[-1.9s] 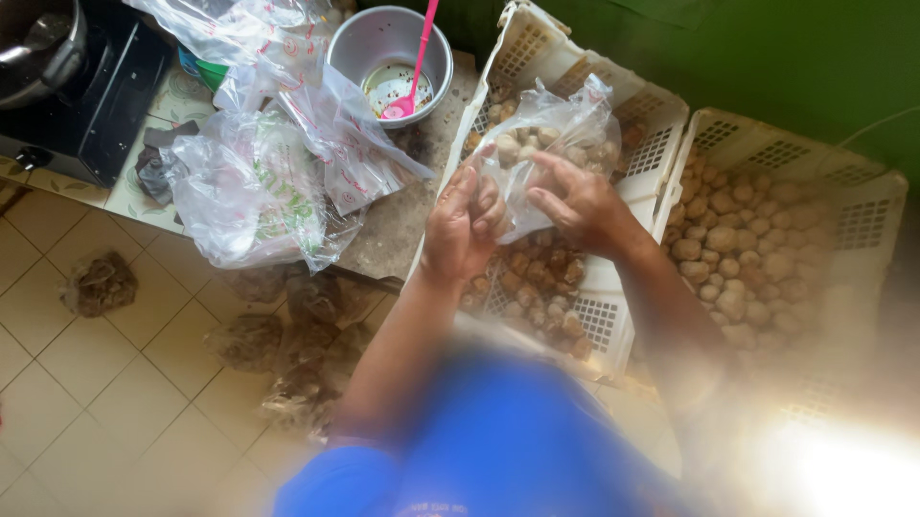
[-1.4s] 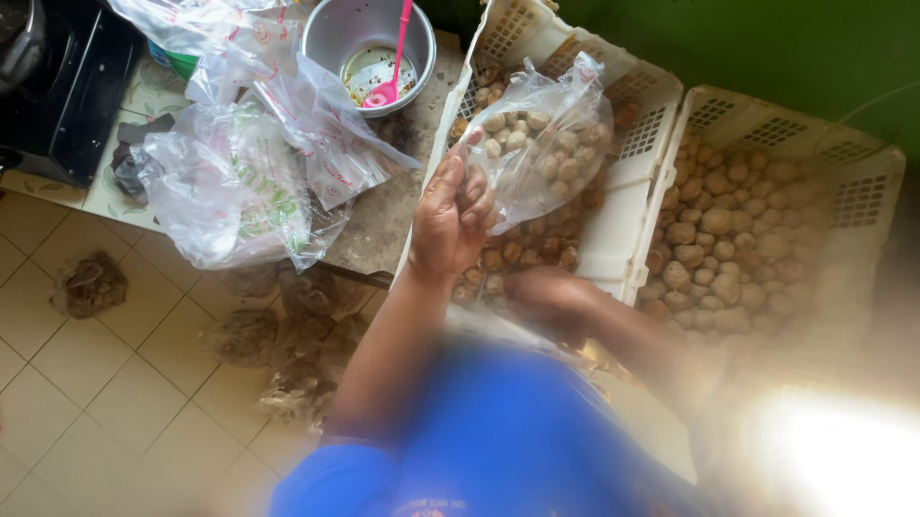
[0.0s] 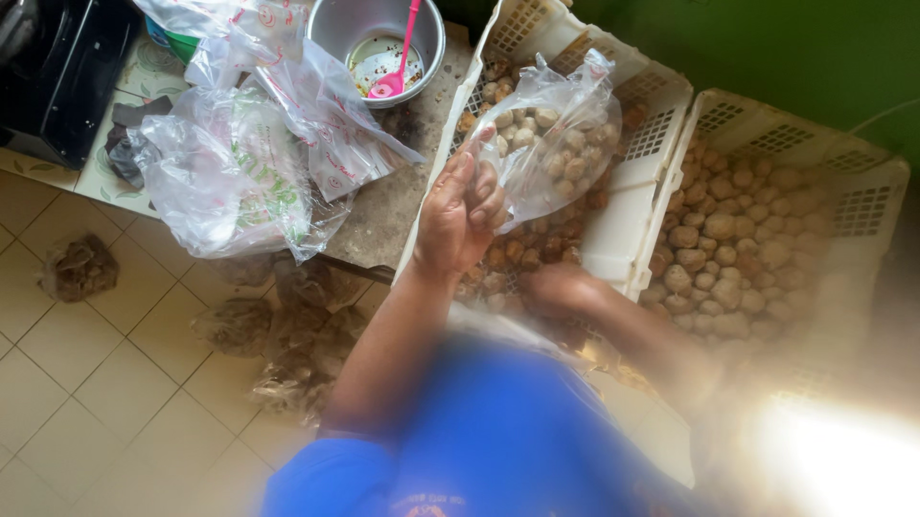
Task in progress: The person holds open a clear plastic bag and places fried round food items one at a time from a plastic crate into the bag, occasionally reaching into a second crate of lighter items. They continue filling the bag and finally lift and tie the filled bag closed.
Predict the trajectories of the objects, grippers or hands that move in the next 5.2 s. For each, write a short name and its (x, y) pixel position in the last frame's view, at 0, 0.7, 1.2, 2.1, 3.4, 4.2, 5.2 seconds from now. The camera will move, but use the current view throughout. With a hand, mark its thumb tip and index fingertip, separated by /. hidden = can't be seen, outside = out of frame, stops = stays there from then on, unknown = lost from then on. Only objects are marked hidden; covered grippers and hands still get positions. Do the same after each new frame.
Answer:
clear plastic bag of fried balls: (551, 145) (550, 121) (542, 135) (547, 138) (564, 114) (555, 146) (544, 140)
right hand: (522, 301)/(534, 301) (520, 181)/(507, 164) (486, 303)/(483, 301) (561, 237)/(562, 242) (538, 151)/(531, 141) (507, 317)/(501, 302) (520, 232)/(520, 243)

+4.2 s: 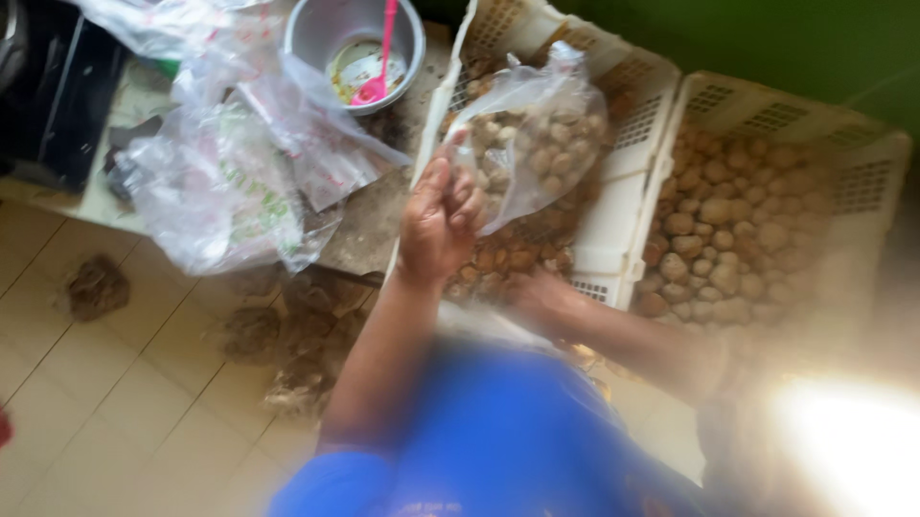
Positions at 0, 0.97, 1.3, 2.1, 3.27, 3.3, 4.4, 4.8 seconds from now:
clear plastic bag of fried balls: (532, 141) (521, 135) (519, 123) (514, 145) (517, 149) (517, 148) (513, 129) (526, 119)
right hand: (501, 313)/(494, 298) (505, 230)/(506, 240) (487, 152)/(491, 124) (497, 312)/(499, 308) (535, 306)/(540, 303) (533, 308)/(536, 304) (509, 208)/(495, 202) (456, 165)/(446, 150)

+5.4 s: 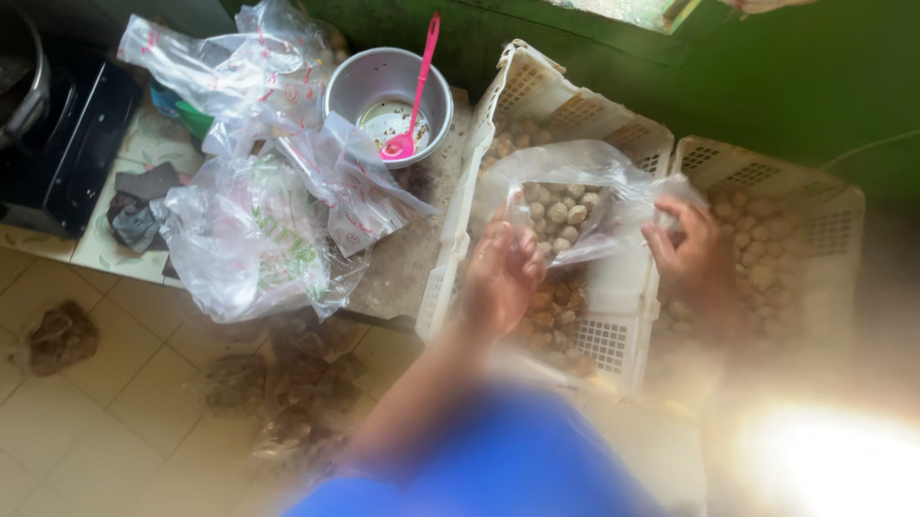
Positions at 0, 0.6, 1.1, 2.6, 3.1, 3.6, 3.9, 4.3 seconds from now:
clear plastic bag of fried balls: (565, 208) (539, 190) (525, 173) outside (374, 457) (394, 430) (369, 431) (352, 425)
left hand: (502, 222)/(516, 191) (541, 189)/(506, 144) (508, 155)/(471, 109) outside (344, 494)/(357, 487) (347, 433)/(357, 426) (327, 463)/(341, 455) (311, 432)/(317, 431)
right hand: (647, 232)/(662, 205) (625, 355)/(638, 338) (598, 348)/(606, 324) (537, 373)/(521, 326) (513, 364)/(500, 329) (548, 337)/(543, 310) (548, 326)/(541, 301) (550, 348)/(543, 322)

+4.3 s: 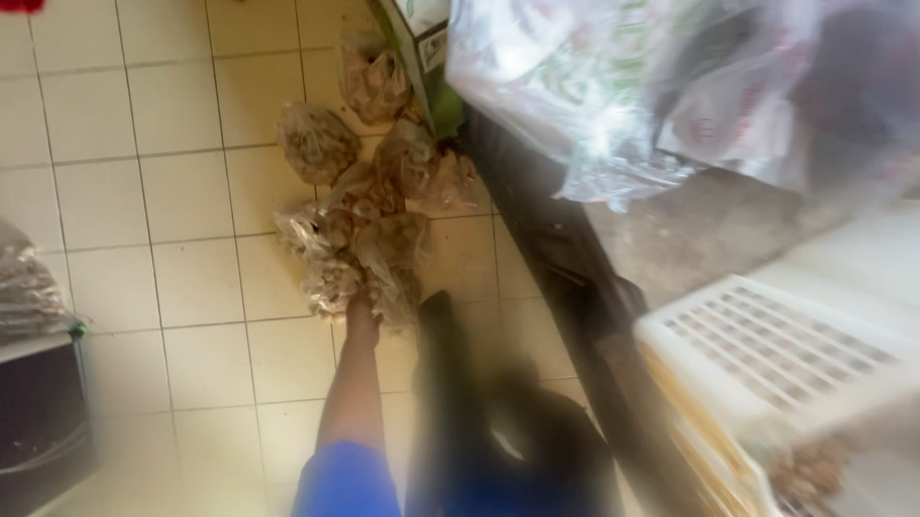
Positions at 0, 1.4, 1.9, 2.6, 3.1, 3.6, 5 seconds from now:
clear plastic bag of fried balls: (392, 292) (383, 308) (383, 308) (406, 370) hidden outside outside
left hand: (367, 273)/(368, 274) (419, 387)/(426, 396) (430, 314)/(435, 326) (362, 374)/(377, 395) unknown
right hand: (695, 478)/(724, 451) (764, 491)/(777, 473) unknown

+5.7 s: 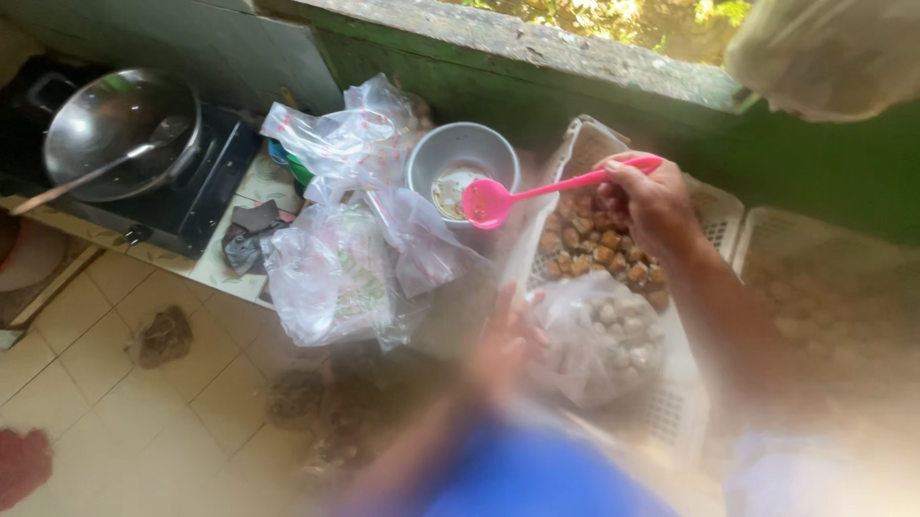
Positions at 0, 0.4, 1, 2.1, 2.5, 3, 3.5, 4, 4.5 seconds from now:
clear plastic bag of fried balls: (597, 337) (598, 345) (606, 361) (597, 343) (601, 341) (599, 342) (580, 341) (608, 344) (615, 352)
pink plastic ladle: (539, 191) (675, 361) (637, 396) (482, 192) (636, 251) (631, 351) (483, 186) (472, 199) (472, 199)
left hand: (529, 343)/(514, 283) (546, 371)/(530, 302) (570, 403)/(571, 336) (542, 389)/(554, 320) (543, 351)/(525, 295) (549, 361)/(523, 298) (528, 353)/(521, 315) (562, 369)/(581, 320) (574, 349)/(595, 329)
right hand: (613, 167)/(603, 171) (753, 374)/(741, 369) (660, 464)/(667, 450) (511, 172)/(507, 171) (741, 259)/(725, 254) (678, 417)/(678, 403) (547, 221)/(569, 180) (675, 340)/(684, 324) (708, 374)/(686, 376)

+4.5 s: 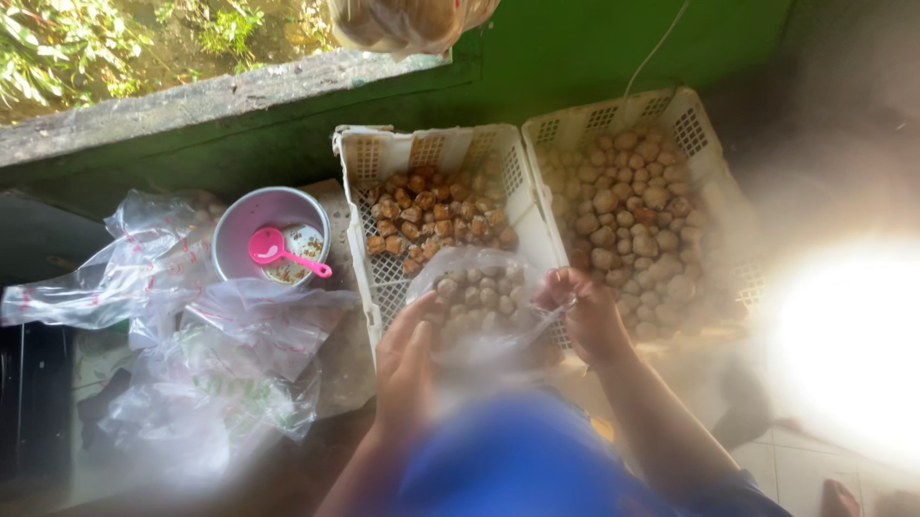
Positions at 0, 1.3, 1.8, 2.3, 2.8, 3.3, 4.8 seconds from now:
clear plastic bag of fried balls: (479, 306) (456, 305) (439, 278) (476, 275) (472, 280) (427, 275) (463, 330)
left hand: (429, 329)/(440, 301) (398, 253)/(404, 254) (524, 225)/(527, 215) (427, 216)/(438, 210) (423, 238)/(436, 232) (550, 177)/(556, 165) (411, 273)/(422, 244)
right hand: (550, 277)/(540, 289) (461, 246)/(452, 252) (548, 188)/(529, 200) (519, 195)/(509, 215) (540, 218)/(526, 219) (538, 159)/(524, 163) (445, 268)/(458, 267)

